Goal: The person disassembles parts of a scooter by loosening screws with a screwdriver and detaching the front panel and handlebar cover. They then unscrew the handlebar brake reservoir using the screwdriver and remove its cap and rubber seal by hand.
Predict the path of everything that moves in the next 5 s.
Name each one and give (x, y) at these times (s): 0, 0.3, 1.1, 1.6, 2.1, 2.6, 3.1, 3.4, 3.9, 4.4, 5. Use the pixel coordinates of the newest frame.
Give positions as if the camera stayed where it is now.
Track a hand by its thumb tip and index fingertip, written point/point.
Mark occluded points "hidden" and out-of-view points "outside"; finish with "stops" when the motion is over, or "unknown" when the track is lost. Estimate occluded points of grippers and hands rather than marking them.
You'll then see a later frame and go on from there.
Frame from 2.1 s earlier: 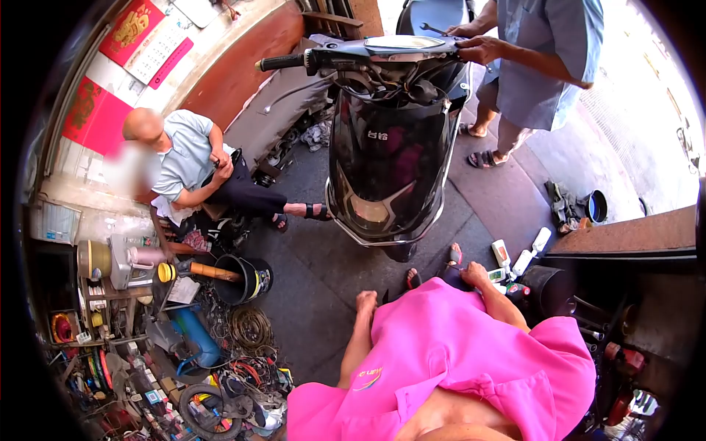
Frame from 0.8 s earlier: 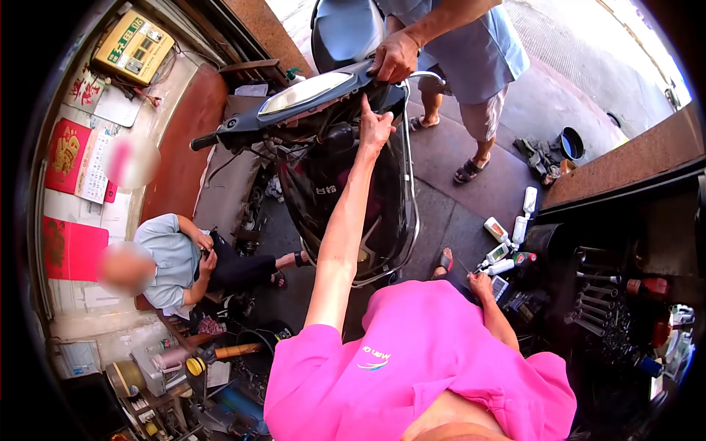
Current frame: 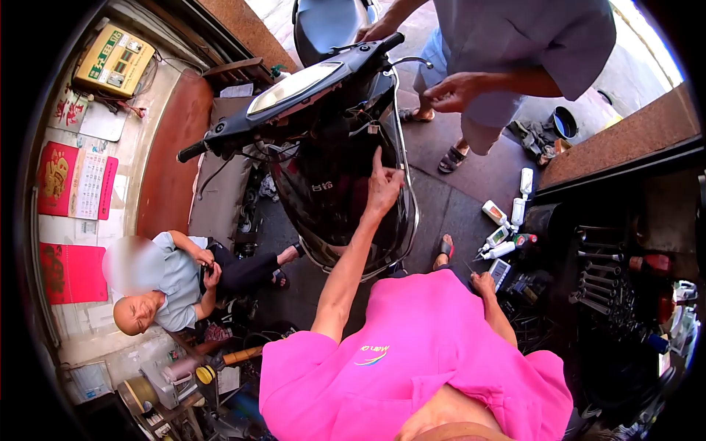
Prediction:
red-handled screwdriver: (474, 275) (468, 273) (451, 293) (447, 301) (460, 309) (502, 240) (529, 186) (574, 145) (577, 100) (522, 49) (465, 15)
left hand: (401, 175)/(378, 150) (304, 172)/(267, 168) (396, 275)/(387, 256) (371, 285)/(365, 274) (417, 336)/(415, 323) (457, 238)/(453, 224) (540, 218)/(539, 208) (572, 183)/(570, 176) (548, 98)/(539, 97) (529, 53)/(520, 57) (476, 34)/(470, 41)
right hand: (472, 273)/(479, 282) (467, 270)/(475, 277) (451, 295)/(459, 300) (448, 304)/(453, 314) (467, 316)/(471, 324) (505, 242)/(506, 249) (535, 191)/(536, 199) (581, 152)/(581, 160) (582, 102)/(585, 109) (524, 49)/(529, 52) (467, 12)/(469, 14)

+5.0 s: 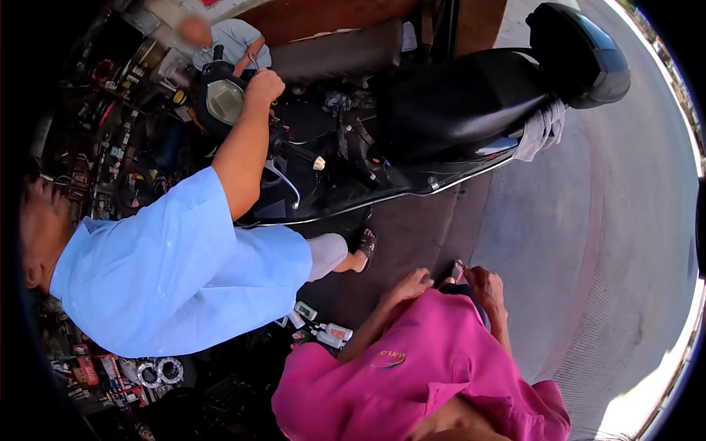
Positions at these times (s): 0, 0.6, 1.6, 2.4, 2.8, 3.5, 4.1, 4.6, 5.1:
red-handled screwdriver: (464, 268) (429, 123) (335, 79) (304, 92) (303, 95) stops
small metal screw: hidden hidden (305, 78) (305, 78) (287, 77) stops
left hand: (432, 283)/(428, 274) (323, 138)/(286, 152) (293, 171)/(268, 169) (294, 168)/(279, 169) (292, 163)/(282, 166) (286, 103)/(282, 112) (279, 101)/(273, 109) stops
right hand: (469, 271)/(473, 275) (452, 128)/(452, 135) (347, 77)/(348, 81) (313, 89)/(313, 91) (312, 91)/(312, 97) (312, 90)/(312, 93) (313, 91)/(312, 94) stops

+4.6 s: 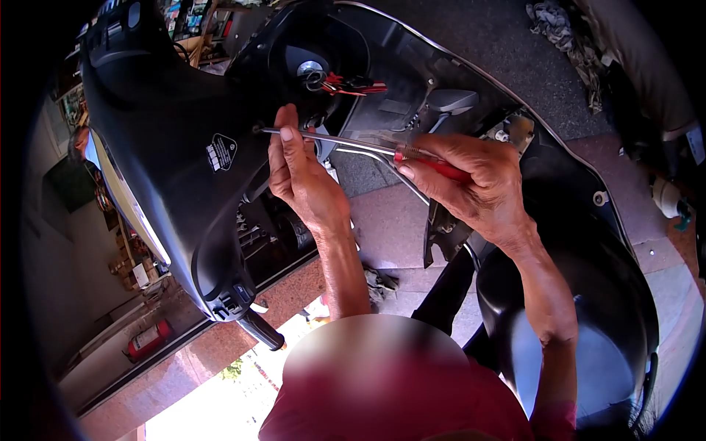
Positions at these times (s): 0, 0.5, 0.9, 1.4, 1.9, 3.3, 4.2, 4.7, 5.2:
red-handled screwdriver: (372, 148) (369, 147) (361, 153) (338, 147) (340, 147) (346, 118) (339, 133) (347, 126) (334, 130)
small metal screw: (257, 129) (259, 131) (246, 127) hidden hidden hidden (181, 205) (208, 181) (201, 194)
left hand: (285, 132)/(282, 111) (283, 133)/(282, 111) (318, 208)/(308, 180) (280, 326)/(258, 329) (273, 313)/(269, 315) (271, 314)/(267, 313) (266, 338)/(254, 336) (309, 124)/(346, 110) (274, 119)/(311, 116)
right hand: (407, 172)/(415, 151) (405, 175)/(413, 145) (400, 188)/(404, 148) (371, 167)/(397, 168) (371, 177)/(411, 159) (380, 138)/(425, 122) (363, 162)/(404, 135) (384, 159)/(434, 128) (380, 144)/(426, 126)

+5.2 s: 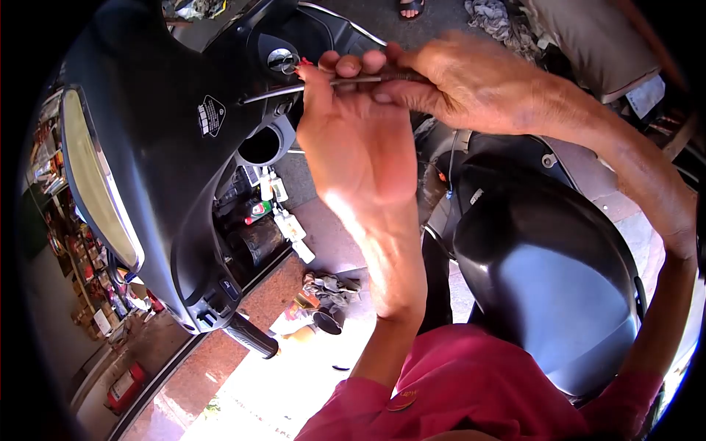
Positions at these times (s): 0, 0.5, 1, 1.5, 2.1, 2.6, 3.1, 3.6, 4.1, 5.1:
red-handled screwdriver: (347, 80) (347, 85) (362, 77) (352, 77) (350, 86) (347, 60) (352, 90) (355, 97) (363, 80) (373, 80)
small metal screw: (242, 100) (237, 105) (241, 105) (241, 104) (237, 108) (240, 103) (239, 109) (239, 109) (238, 112) (264, 104)
left hand: (292, 66)/(333, 63) (292, 80)/(329, 64) (292, 88)/(315, 61) (291, 85)/(312, 66) (287, 91)/(305, 71) (281, 67)/(316, 46) (271, 94)/(298, 66) (275, 96)/(299, 73) (287, 85)/(310, 75) (291, 88)/(302, 67)
right hand: (386, 95)/(422, 82) (368, 89)/(432, 117) (373, 80)/(418, 104) (389, 92)/(429, 87) (369, 94)/(421, 113) (403, 69)/(428, 43) (375, 116)/(415, 100) (375, 109)/(424, 130) (395, 91)/(443, 123) (429, 56)/(430, 84)

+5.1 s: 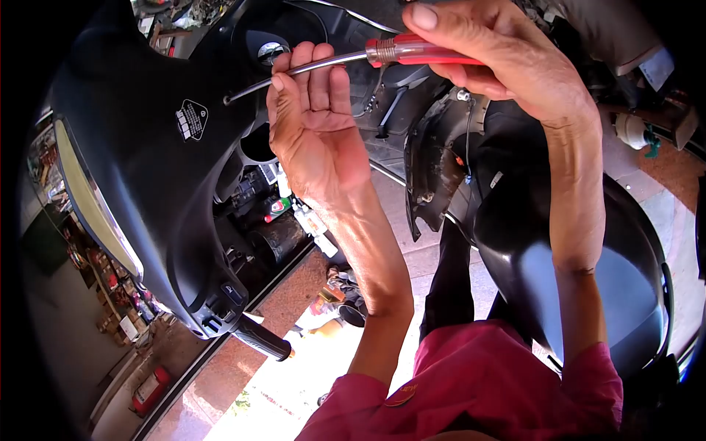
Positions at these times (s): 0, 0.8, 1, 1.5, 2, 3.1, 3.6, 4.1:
red-handled screwdriver: (353, 56) (352, 74) (357, 74) (361, 72) (358, 68) (327, 84) (334, 65) (340, 72)
small metal screw: (226, 100) (248, 84) (242, 88) (232, 93) (232, 93) (205, 117) (206, 116) (209, 113)
left hand: (268, 80)/(281, 56) (250, 98)/(270, 68) (255, 117)/(242, 106) (285, 78)/(317, 64) (283, 87)/(301, 56) (281, 82)/(305, 57) (291, 74)/(307, 60) (279, 75)/(304, 56)
right hand: (405, 15)/(417, 50) (400, 66)/(417, 47) (403, 65)/(422, 57) (411, 85)/(419, 59) (411, 87)/(428, 52) (399, 121)/(432, 72) (416, 68)/(429, 39) (407, 88)/(424, 48)

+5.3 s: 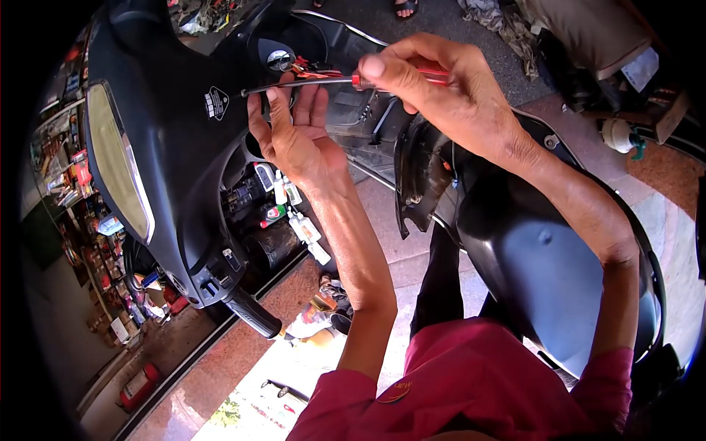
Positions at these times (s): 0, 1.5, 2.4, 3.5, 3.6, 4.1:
red-handled screwdriver: (344, 79) (351, 67) (414, 73) (462, 217) (484, 317) (538, 350)
small metal screw: (244, 93) (249, 84) (329, 110) hidden hidden hidden
left hand: (272, 90)/(260, 90) (272, 89)/(259, 88) (318, 111)/(318, 110) (374, 220)/(377, 215) (376, 251)/(379, 244) (315, 345)/(323, 334)
right hand: (369, 82)/(391, 86) (404, 67)/(413, 48) (447, 37)/(462, 56) (524, 234)/(531, 220) (540, 329)/(540, 314) (585, 334)/(573, 339)

